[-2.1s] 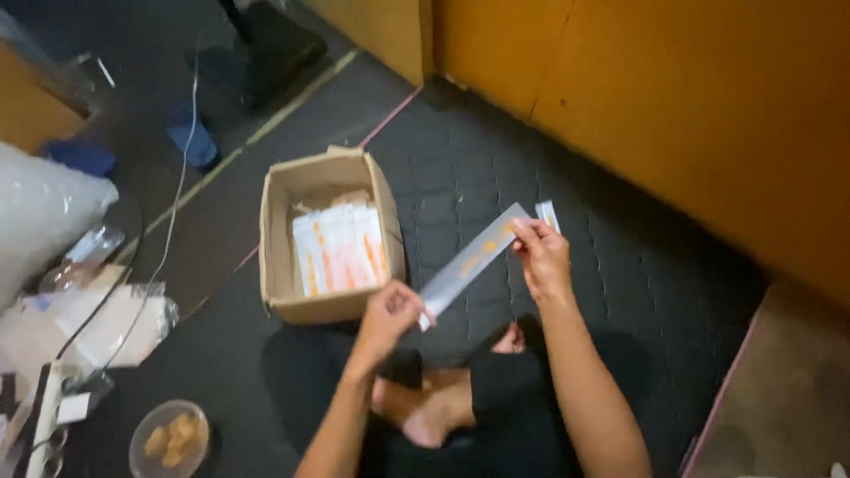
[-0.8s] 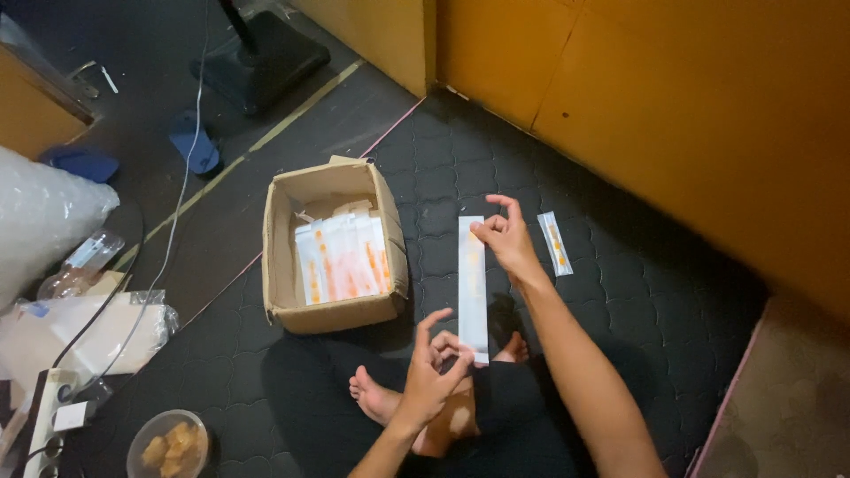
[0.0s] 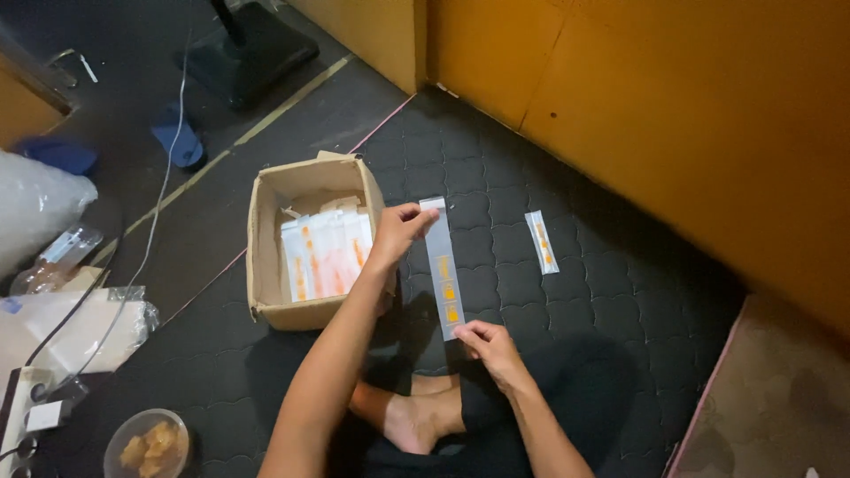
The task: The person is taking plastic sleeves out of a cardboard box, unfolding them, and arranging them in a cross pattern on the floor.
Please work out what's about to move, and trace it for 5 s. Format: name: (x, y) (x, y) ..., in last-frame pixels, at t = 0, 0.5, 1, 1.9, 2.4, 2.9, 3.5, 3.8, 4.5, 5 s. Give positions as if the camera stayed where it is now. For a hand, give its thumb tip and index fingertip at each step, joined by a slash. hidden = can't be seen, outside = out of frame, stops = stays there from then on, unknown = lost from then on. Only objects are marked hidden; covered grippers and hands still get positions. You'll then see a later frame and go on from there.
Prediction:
long clear plastic sleeve with orange print: (442, 268) (446, 262) (458, 251) (504, 247) (526, 256) stops
short white packet with orange print: (542, 243) (542, 243) (542, 243) (542, 211) (553, 214) (515, 222) (523, 234) stops
left hand: (438, 213)/(431, 226) (442, 209)/(436, 219) (442, 212)/(439, 217) (508, 259)/(494, 237) (524, 263)/(512, 237) (526, 265)/(519, 246) (349, 244)/(346, 241) (319, 261)/(311, 254) (332, 276)/(327, 271) (321, 255)/(320, 256)
right hand: (454, 332)/(450, 338) (461, 321)/(456, 326) (478, 294)/(473, 298) (523, 258)/(531, 251) (560, 245)/(564, 238) (533, 232)/(530, 224) (365, 219)/(362, 215) (322, 270)/(325, 260) (347, 266)/(351, 267) (342, 252)/(344, 252)

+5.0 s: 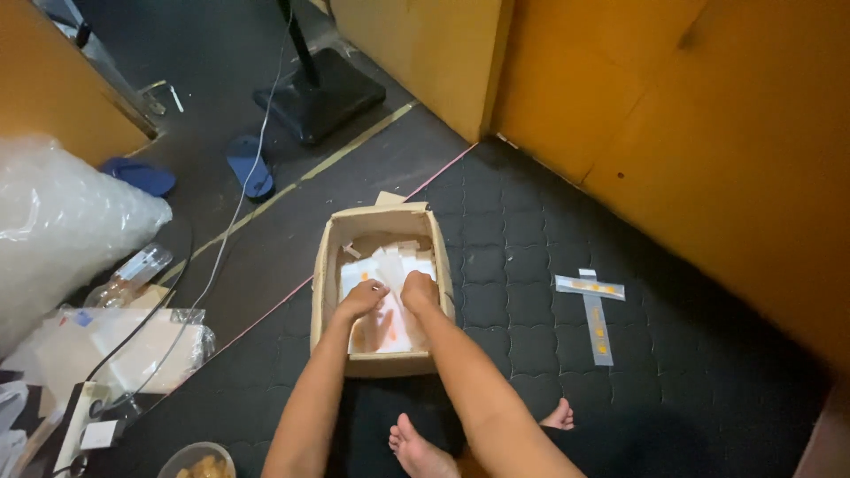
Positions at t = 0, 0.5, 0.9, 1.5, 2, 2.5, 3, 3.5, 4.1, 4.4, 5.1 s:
long clear plastic sleeve with orange print: (390, 276) (398, 279) (418, 273) (503, 318) (518, 338) (517, 340) (532, 339) (538, 336) (537, 339) (534, 338) (531, 349)
left hand: (389, 292)/(384, 290) (381, 316)/(371, 307) (421, 265)/(419, 269) (480, 278)/(477, 282) (463, 335)/(459, 333) (465, 333)/(461, 335) (472, 345)/(476, 338) (477, 343)/(479, 329) (473, 343)/(471, 331) (477, 342)/(460, 316) (493, 354)/(486, 340)
right hand: (411, 290)/(412, 290) (394, 297)/(398, 294) (413, 305)/(412, 302) (521, 343)/(522, 338) (585, 334)/(585, 324) (586, 337)/(585, 328) (599, 335)/(597, 328) (602, 348)/(610, 328) (600, 350)/(609, 325) (600, 349)/(608, 333) (511, 348)/(512, 350)

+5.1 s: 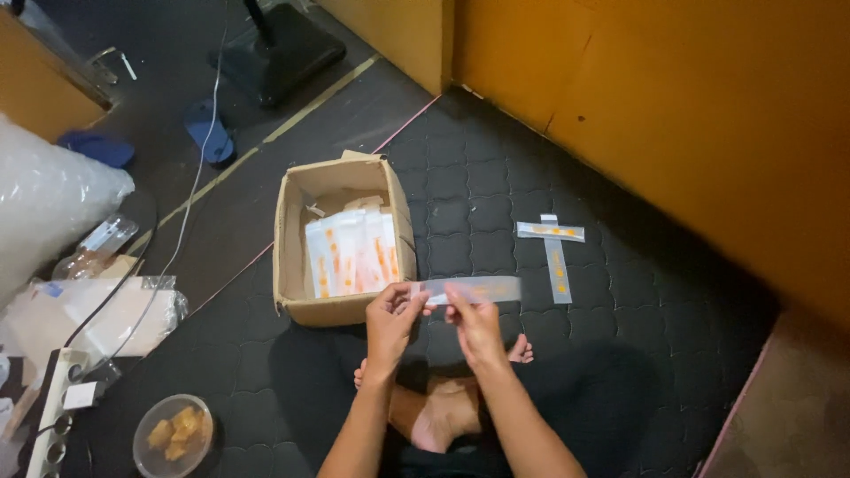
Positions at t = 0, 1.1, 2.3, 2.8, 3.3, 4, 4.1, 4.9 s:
long clear plastic sleeve with orange print: (465, 291) (472, 308) (460, 275) (459, 277) (463, 277) (457, 282) (451, 280) (470, 287)
left hand: (426, 296)/(421, 284) (469, 374)/(447, 353) (452, 246)/(463, 246) (454, 232)/(464, 240) (459, 229)/(469, 235) (440, 247)/(445, 253) (421, 252)/(422, 255) (413, 291)/(411, 304)
right hand: (447, 292)/(449, 294) (470, 247)/(463, 249) (463, 338)/(458, 331) (456, 359)/(449, 344) (453, 366)/(452, 358) (456, 299)/(460, 296) (470, 305)/(472, 298) (518, 282)/(518, 278)

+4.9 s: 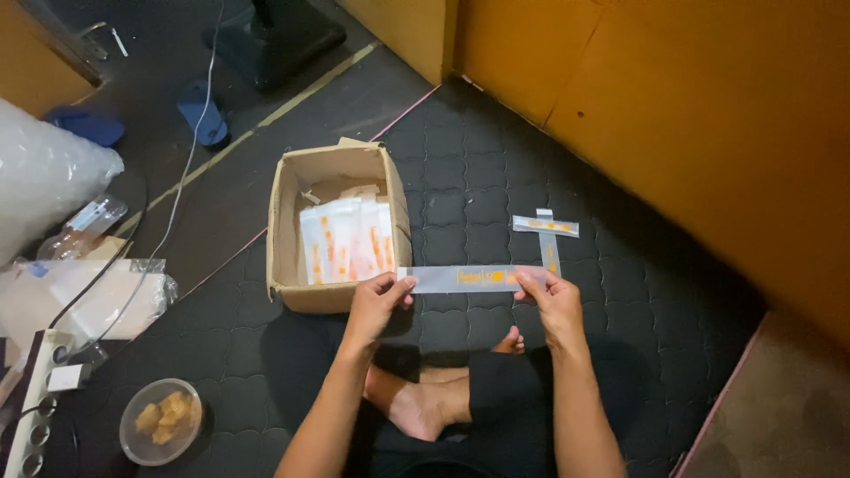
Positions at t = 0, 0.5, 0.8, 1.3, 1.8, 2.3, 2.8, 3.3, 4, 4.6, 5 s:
short white packet with orange print: (546, 227) (546, 227) (546, 227) (546, 227) (546, 227) (546, 227) (546, 227) (546, 227) (546, 227) (543, 212) (543, 207)
long clear plastic sleeve with orange print: (470, 279) (462, 283) (457, 279) (463, 285) (488, 295) (472, 286) (474, 290) (494, 275) (529, 254) (516, 244) (515, 250)
left hand: (412, 281)/(410, 294) (400, 289)/(407, 280) (391, 283)/(405, 272) (400, 285)/(387, 257) (429, 296)/(426, 285) (409, 281)/(407, 272) (426, 241)/(434, 237) (474, 224)/(477, 211) (516, 245)/(505, 233) (503, 251)/(510, 228) (507, 260)/(508, 235)
right hand: (518, 275)/(518, 271) (520, 287)/(518, 277) (524, 288)/(517, 278) (519, 288)/(523, 279) (445, 287)/(451, 283) (530, 284)/(527, 283) (516, 337)/(510, 320) (510, 334)/(513, 316) (537, 290)/(540, 279) (545, 228)/(540, 217) (547, 226)/(548, 212)

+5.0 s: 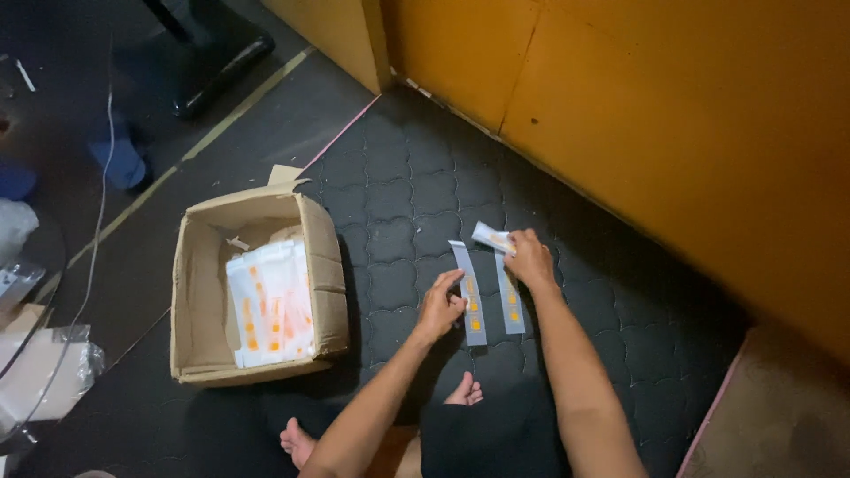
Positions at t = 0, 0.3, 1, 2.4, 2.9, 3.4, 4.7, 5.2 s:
long clear plastic sleeve with orange print: (471, 293) (486, 282) (490, 286) (508, 281) (504, 293) stops
long clear plastic sleeve with orange print: hidden hidden hidden hidden hidden hidden (270, 320) (300, 322)
left hand: (465, 303)/(464, 275) (481, 292)/(481, 264) (481, 298)/(466, 270) (519, 305)/(500, 295) (409, 308)/(414, 304) (308, 299)/(307, 297) (265, 319)/(268, 314) (264, 325)/(266, 323)
right hand: (509, 257)/(510, 240) (510, 255)/(511, 239) (508, 259)/(506, 245) (514, 256)/(510, 243) (438, 248)/(432, 234) (317, 291)/(327, 285) (285, 312)/(285, 309) (350, 313)/(347, 305)

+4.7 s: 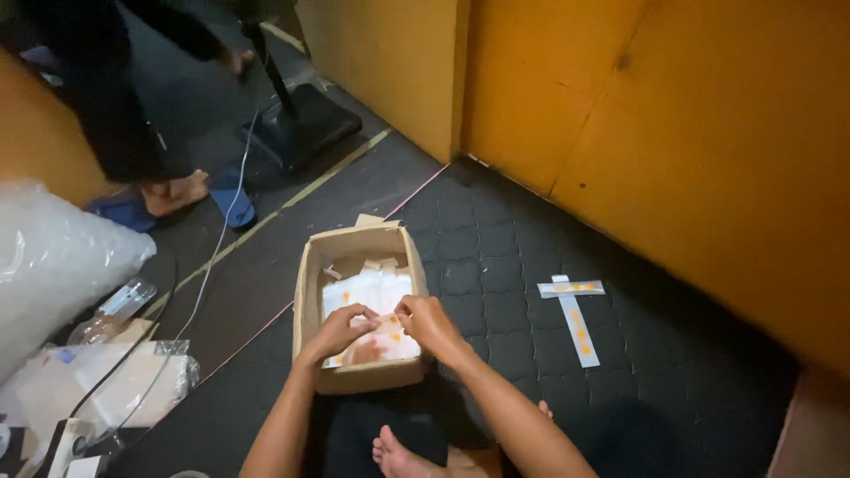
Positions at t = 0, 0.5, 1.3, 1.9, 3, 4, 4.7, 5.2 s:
long clear plastic sleeve with orange print: (381, 327) (405, 330) (480, 354) (493, 358) (498, 359) (503, 365) (500, 359) (507, 376)
left hand: (373, 327)/(373, 325) (373, 332)/(373, 332) (419, 352)/(423, 350) (433, 356)/(438, 357) (434, 362)/(433, 355) (441, 366)/(442, 358) (455, 393)/(454, 389) (509, 450)/(505, 450)
right hand: (402, 316)/(400, 314) (452, 322)/(447, 317) (548, 344)/(543, 334) (562, 349)/(557, 342) (558, 364)/(562, 353) (529, 361)/(533, 363) (553, 327)/(552, 323) (506, 313)/(522, 305)

